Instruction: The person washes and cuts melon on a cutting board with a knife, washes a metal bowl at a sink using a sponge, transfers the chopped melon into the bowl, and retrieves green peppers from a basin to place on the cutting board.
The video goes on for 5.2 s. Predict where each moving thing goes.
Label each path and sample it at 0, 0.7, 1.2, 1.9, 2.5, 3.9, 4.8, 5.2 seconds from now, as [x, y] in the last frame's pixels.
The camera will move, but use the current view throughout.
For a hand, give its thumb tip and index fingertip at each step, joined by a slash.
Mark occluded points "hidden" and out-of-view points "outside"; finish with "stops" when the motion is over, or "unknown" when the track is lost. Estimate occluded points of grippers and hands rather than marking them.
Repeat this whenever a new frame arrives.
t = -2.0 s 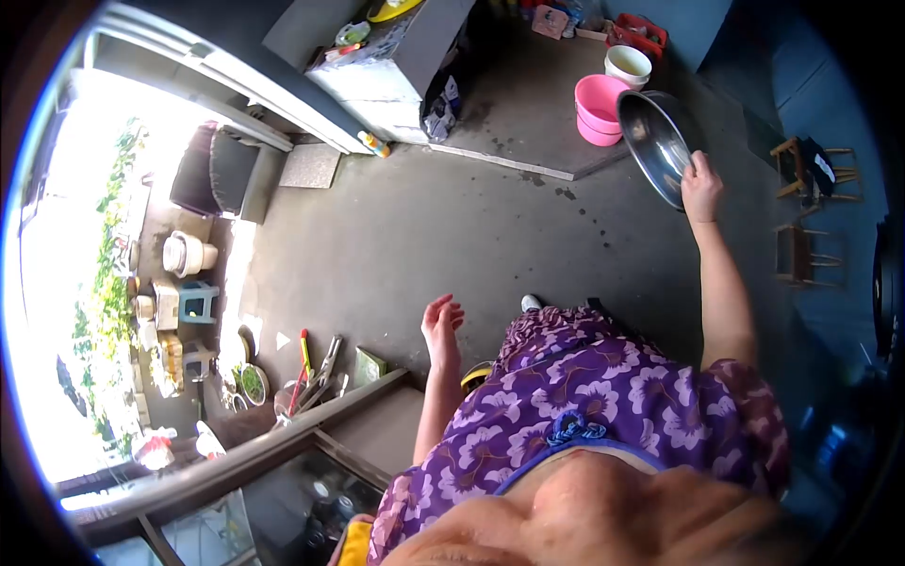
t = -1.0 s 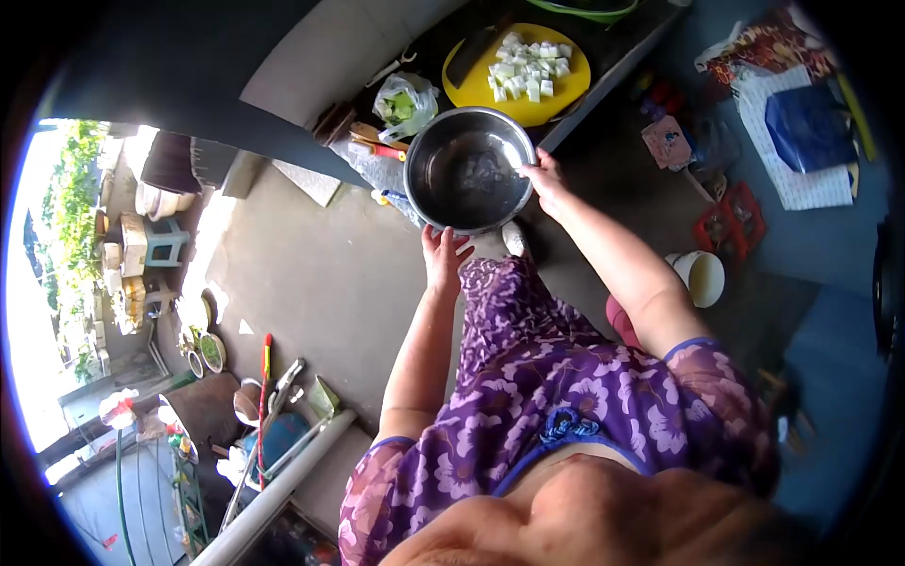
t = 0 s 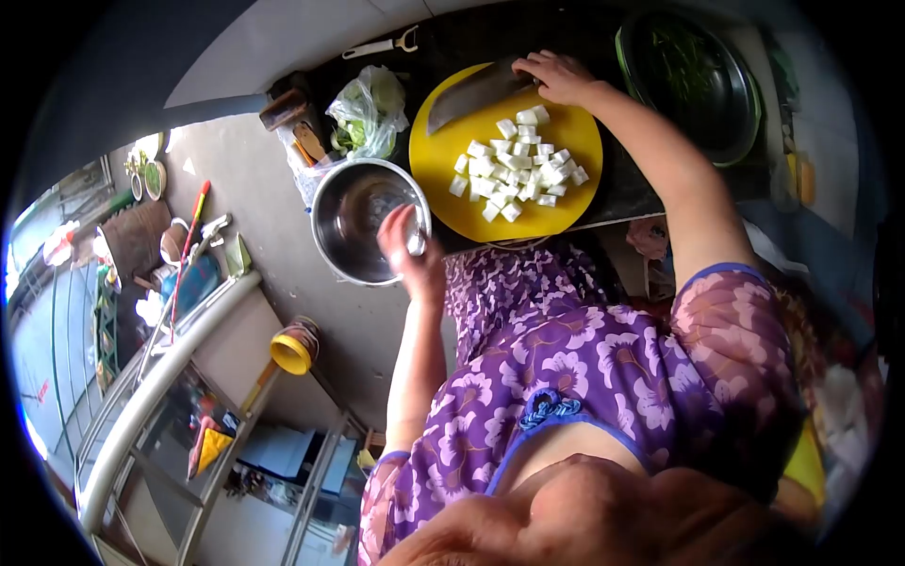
small steel bowl: [369, 222] [434, 205] stops
cleaver with wooden handle: [484, 91] [561, 129] [531, 111] [438, 152] [595, 130] [496, 127] [586, 122] [517, 122]
chopped white melon cubes: [516, 167] [483, 172] [487, 171] [546, 151] [546, 151] [512, 155] [430, 199] [430, 199]
left hand: [425, 227]/[411, 207] [582, 170]/[550, 123] [561, 133]/[546, 104] [444, 168]/[429, 156] [524, 180]/[521, 163] [526, 160]/[507, 135] [568, 148]/[537, 115] [554, 141]/[534, 121]
right hand: [544, 86]/[520, 71] [579, 185]/[577, 179] [571, 167]/[563, 159] [484, 195]/[481, 189] [610, 167]/[610, 164] [534, 193]/[529, 186] [604, 151]/[603, 150] [551, 170]/[546, 161]

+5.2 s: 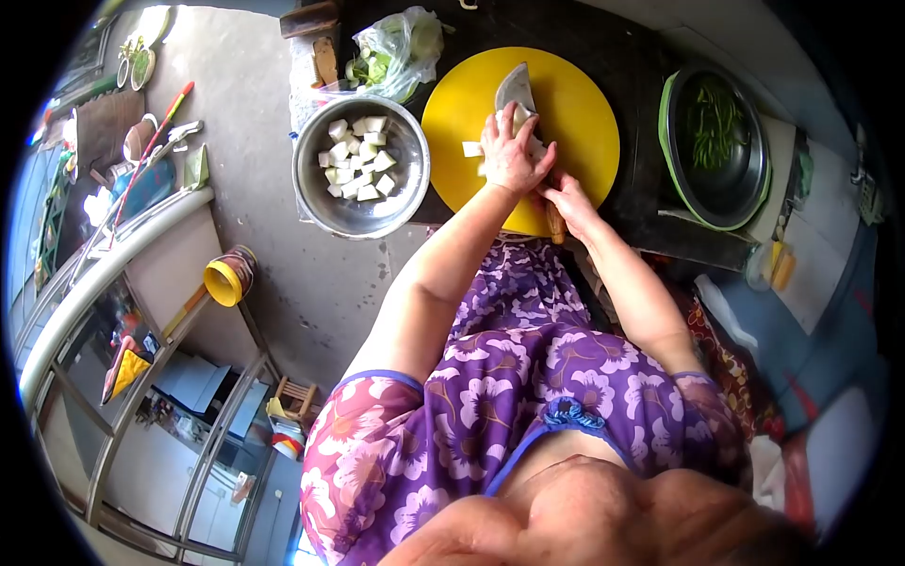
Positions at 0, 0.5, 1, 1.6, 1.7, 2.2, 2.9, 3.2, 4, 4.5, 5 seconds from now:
small steel bowl: [361, 167] [361, 167] [361, 167] [361, 167] [361, 167] [361, 167] [426, 160] [278, 209] stops
cleaver with wooden handle: [519, 116] [534, 100] [478, 126] [556, 157] [547, 147] [539, 128] [581, 149] [428, 181] stops
chopped white melon cubes: [358, 158] [358, 158] [417, 150] [287, 206] stops
bunch of green peppers: [714, 126] [714, 126] [714, 126] [714, 126] [714, 126] [714, 126] [714, 126] [714, 126] [637, 183] [636, 196] [641, 197]
left hand: [552, 150]/[537, 120] [569, 147]/[552, 111] [416, 151]/[409, 141] [564, 177]/[555, 146] [556, 167]/[552, 143] [436, 139]/[414, 123] [488, 165]/[491, 149] [470, 219]/[467, 218] [452, 255]/[443, 257] [613, 187]/[603, 133] [595, 196]/[602, 162]
right hand: [537, 182]/[535, 172] [548, 185]/[544, 173] [501, 181]/[501, 175] [553, 212]/[552, 210] [547, 211]/[546, 209] [557, 186]/[560, 180] [595, 197]/[597, 178] [638, 179]/[645, 169] [609, 151]/[617, 134] [611, 217]/[627, 173] [635, 228]/[634, 186]

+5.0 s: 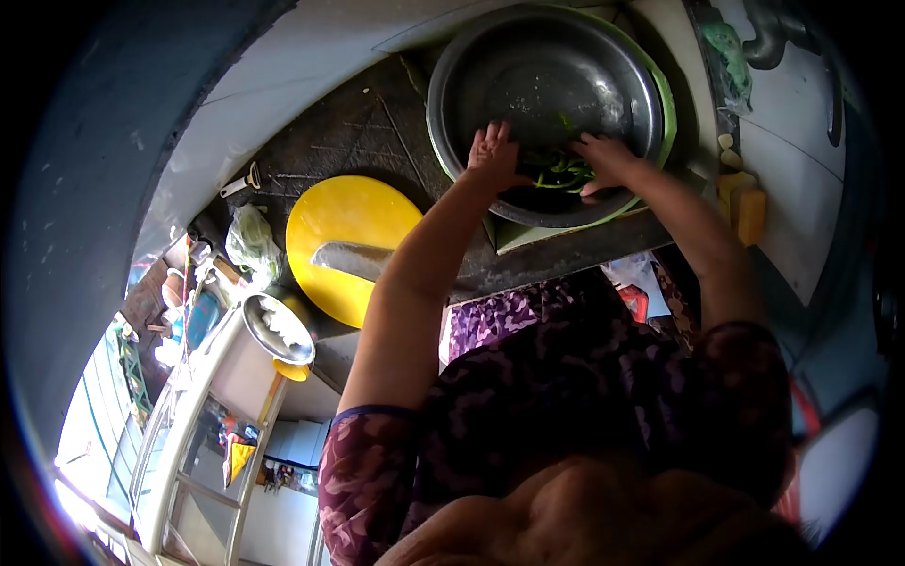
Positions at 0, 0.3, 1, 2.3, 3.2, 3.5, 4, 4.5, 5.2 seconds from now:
bunch of green peppers: [556, 170] [556, 147] [535, 127] [336, 293] [369, 254] [350, 279] [348, 285] [348, 285] [338, 289]
small handful of green peppers: hidden hidden hidden hidden [589, 137] [571, 120] [550, 82] [496, 125] hidden
left hand: [526, 182]/[516, 141] [525, 176]/[509, 145] [568, 160]/[546, 133] [353, 299]/[344, 291] [391, 279]/[355, 283] [364, 296]/[327, 297] [520, 158]/[509, 136] [503, 147]/[480, 129] [343, 291]/[326, 293]
right hand: [591, 190]/[569, 142] [567, 166]/[569, 133] [562, 99]/[540, 111] [327, 299]/[328, 273] [577, 114]/[597, 108] [564, 96]/[568, 89] [570, 96]/[561, 81] [507, 137]/[490, 128] [368, 300]/[359, 279]

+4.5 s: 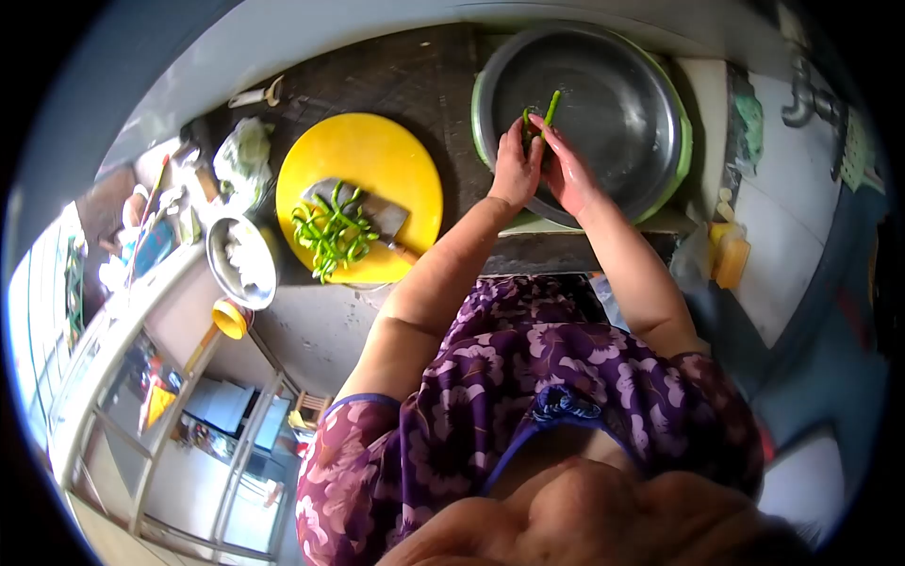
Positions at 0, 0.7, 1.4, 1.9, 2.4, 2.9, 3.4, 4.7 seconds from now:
cleaver with wooden handle: [372, 214] [372, 214] [409, 207] [413, 151] [408, 174] stops
bunch of green peppers: [334, 229] [323, 227] [350, 209] stops
single curved green pepper: hidden hidden hidden [375, 242] [382, 234] [352, 264] [344, 274] [351, 272]
left hand: [540, 140]/[522, 117] [323, 235]/[305, 233] [368, 226]/[317, 216] [354, 222]/[316, 212] [329, 232]/[317, 224] [373, 268]/[379, 259] [365, 274]/[372, 267] [375, 272]/[378, 266]
right hand: [550, 130]/[534, 118] [349, 250]/[346, 226] [465, 243]/[436, 226] [471, 200]/[445, 178] [395, 233]/[405, 231] [379, 256]/[386, 258] [375, 267]/[375, 263] [382, 260]/[383, 260]

